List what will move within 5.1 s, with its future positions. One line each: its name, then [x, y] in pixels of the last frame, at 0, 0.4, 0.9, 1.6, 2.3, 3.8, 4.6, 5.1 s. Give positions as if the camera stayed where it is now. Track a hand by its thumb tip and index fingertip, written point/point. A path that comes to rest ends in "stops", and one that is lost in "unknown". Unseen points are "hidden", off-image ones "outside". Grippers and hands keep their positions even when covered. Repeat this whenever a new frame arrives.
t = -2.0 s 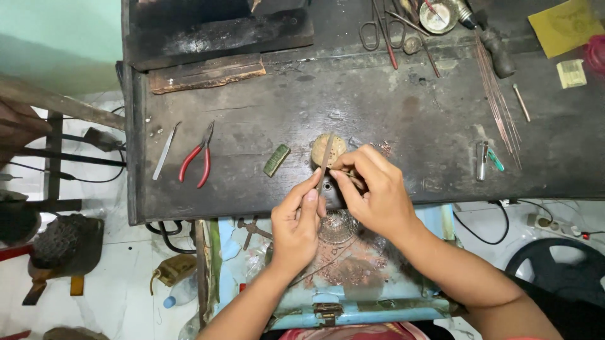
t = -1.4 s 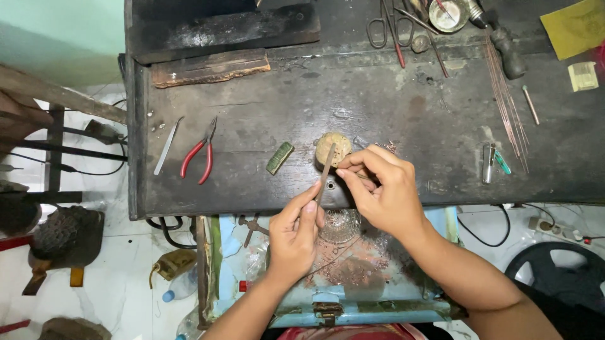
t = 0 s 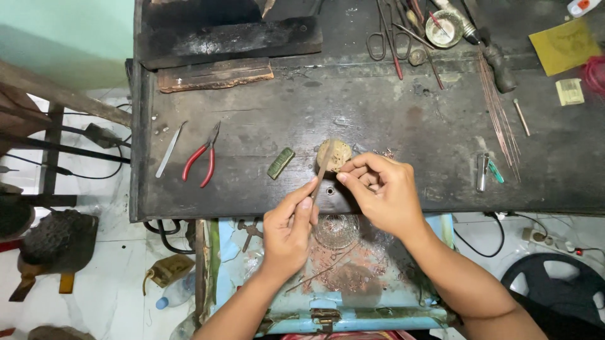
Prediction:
flat metal hand file: [321, 174] [325, 178] [325, 180] [330, 172] [321, 175] [315, 175] [336, 195] [339, 199]
short thin metal rod: [353, 179] [353, 179] [353, 180] hidden hidden [349, 204] [389, 176] [411, 162]
left hand: [307, 201]/[317, 181] [311, 201]/[323, 184] [310, 205]/[321, 186] [323, 194]/[333, 173] [307, 200]/[317, 180] [325, 204]/[325, 191] [325, 226]/[334, 219] [327, 231]/[339, 221]
right hand: [344, 174]/[344, 170] [345, 175]/[350, 170] [345, 175]/[351, 170] [345, 173]/[349, 169] [344, 171]/[350, 167] [343, 197]/[350, 194] [410, 141]/[403, 138] [402, 161]/[399, 158]

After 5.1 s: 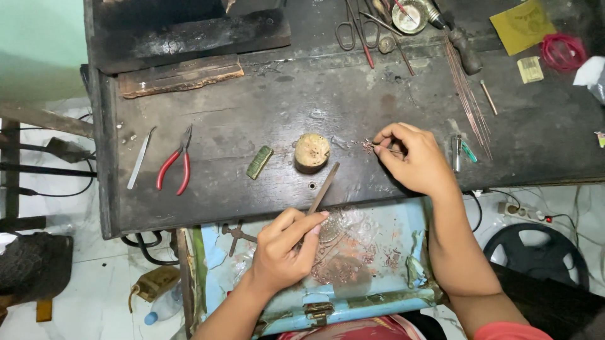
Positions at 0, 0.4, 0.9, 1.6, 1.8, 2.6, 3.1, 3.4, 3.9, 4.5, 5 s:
flat metal hand file: [321, 193] [319, 192] [300, 184] [286, 181] [288, 181] [302, 187] [301, 191] [303, 186] [308, 168] [309, 157] [302, 169]
short thin metal rod: [389, 149] [389, 150] [382, 157] [324, 207] [325, 204] [333, 173] stops
left hand: [313, 227]/[323, 215] [312, 226]/[323, 214] [308, 218]/[313, 208] [302, 211]/[305, 204] [303, 211]/[304, 201] [289, 216]/[298, 196] [290, 217]/[297, 198] [294, 216]/[298, 195] [298, 194]/[304, 175] [299, 182]/[307, 163] [291, 196]/[298, 175]
right hand: [381, 149]/[378, 147] [382, 151]/[375, 146] [368, 153]/[368, 152] [313, 209]/[314, 202] [314, 204]/[316, 198] [320, 170]/[316, 165] stops

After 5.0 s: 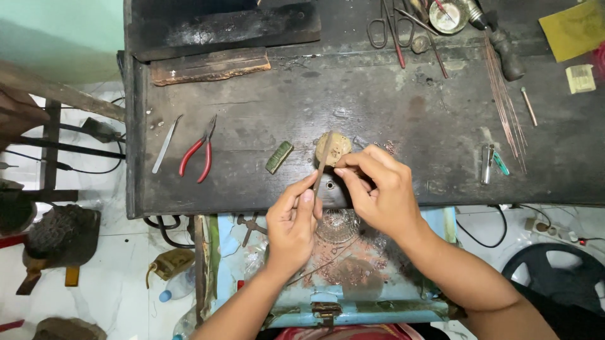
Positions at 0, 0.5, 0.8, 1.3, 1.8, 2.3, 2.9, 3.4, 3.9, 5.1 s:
flat metal hand file: [321, 167] [327, 166] [328, 162] [326, 169] [316, 154] [317, 167] [315, 168] [314, 166] [312, 168] [311, 161]
short thin metal rod: [353, 173] [353, 173] [353, 173] [352, 174] [355, 182] [355, 209] [355, 201] [352, 202] [357, 178] [353, 182]
left hand: [308, 194]/[317, 174] [314, 190]/[323, 172] [315, 184]/[325, 165] [312, 193]/[322, 177] [320, 187]/[320, 162] [334, 210]/[336, 201] [331, 205]/[331, 198] [331, 204]/[330, 199] [304, 203]/[307, 175] [318, 190]/[311, 165]
right hand: [341, 166]/[338, 166] [341, 166]/[336, 166] [341, 166]/[337, 166] [342, 167]/[334, 167] [342, 174]/[337, 175] [344, 207]/[343, 207] [347, 205]/[344, 199] [346, 203]/[340, 199] [345, 173]/[343, 170] [340, 175]/[334, 175]

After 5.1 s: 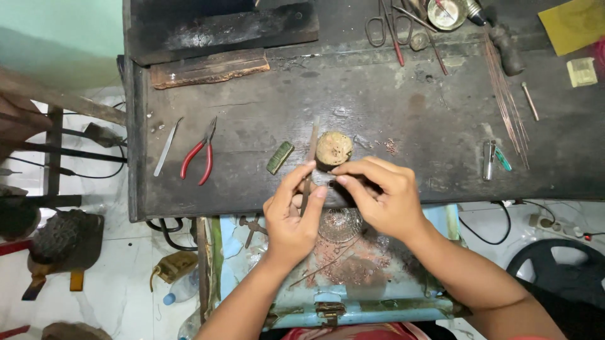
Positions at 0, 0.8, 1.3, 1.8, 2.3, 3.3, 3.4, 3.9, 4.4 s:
flat metal hand file: [311, 160] [305, 168] [301, 173] [317, 174] [324, 167] [335, 159] [328, 150] [334, 151] [324, 166]
short thin metal rod: [353, 179] [345, 205] [341, 199] [354, 179] [355, 179] [356, 172] [355, 173] hidden hidden
left hand: [319, 189]/[311, 164] [320, 198]/[322, 195] [319, 194]/[320, 190] [311, 206]/[310, 189] [319, 196]/[323, 181] [325, 185]/[330, 169] [320, 180]/[325, 163] [326, 180]/[331, 164] [318, 194]/[320, 176]
right hand: [340, 173]/[334, 173] [336, 196]/[331, 198] [331, 201]/[328, 194] [340, 171]/[342, 170] [344, 171]/[340, 169] [343, 166]/[340, 172] [344, 165]/[341, 175] [346, 160]/[342, 178] [343, 165]/[341, 182]

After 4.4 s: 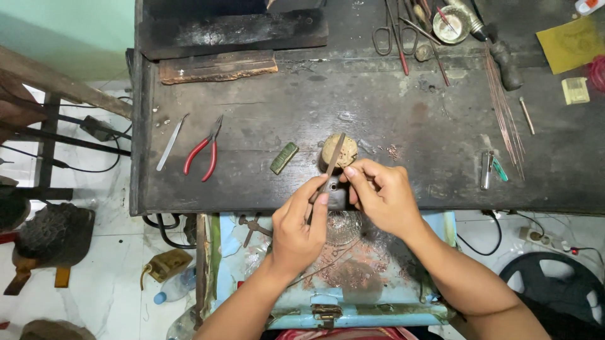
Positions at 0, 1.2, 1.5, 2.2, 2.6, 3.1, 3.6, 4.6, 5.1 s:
flat metal hand file: [331, 168] [333, 177] [348, 206] [338, 183] [329, 175] [328, 176] [330, 177] [319, 182] [323, 189]
short thin metal rod: hidden [364, 204] [421, 156] [416, 161] [414, 175] [358, 214] [357, 215] [356, 177] [355, 175]
left hand: [323, 196]/[326, 178] [330, 209]/[336, 209] [341, 228]/[354, 214] [331, 216]/[339, 202] [332, 211]/[334, 198] [336, 209]/[339, 205] [336, 214]/[337, 208] [306, 210]/[310, 184] [308, 215]/[317, 195]
right hand: [349, 169]/[346, 185] [359, 194]/[353, 200] [414, 153]/[408, 145] [408, 159]/[401, 154] [400, 169]/[397, 167] [349, 209]/[343, 211] [348, 209]/[343, 211] [343, 173]/[342, 166] [344, 170]/[341, 165]

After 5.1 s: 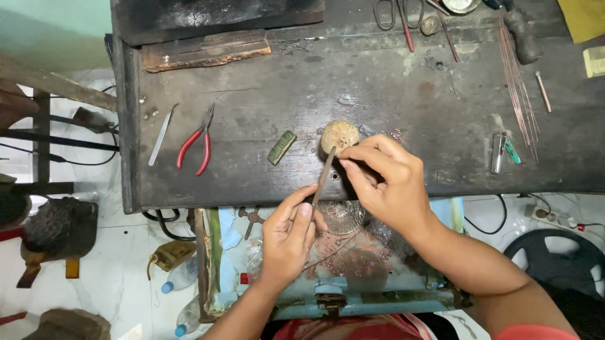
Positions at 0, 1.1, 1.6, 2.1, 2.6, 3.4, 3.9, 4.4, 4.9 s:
flat metal hand file: [322, 179] [330, 162] [334, 150] [328, 164] [332, 155] [334, 148] [330, 162] [327, 144] [336, 156]
short thin metal rod: [356, 165] [360, 164] [360, 161] [360, 161] [361, 161] [360, 162] [359, 161] [359, 166] [375, 202]
left hand: [307, 207]/[316, 186] [318, 192]/[327, 171] [322, 172]/[333, 152] [314, 195]/[322, 173] [320, 180]/[330, 160] [322, 168]/[333, 148] [317, 189]/[327, 170] [320, 173]/[321, 145] [349, 200]/[351, 186]
right hand: [344, 160]/[341, 154] [348, 156]/[340, 155] [348, 155]/[342, 155] [349, 154]/[345, 151] [352, 154]/[343, 155] [350, 156]/[340, 157] [349, 156]/[341, 159] [349, 158]/[341, 155] [364, 206]/[357, 196]

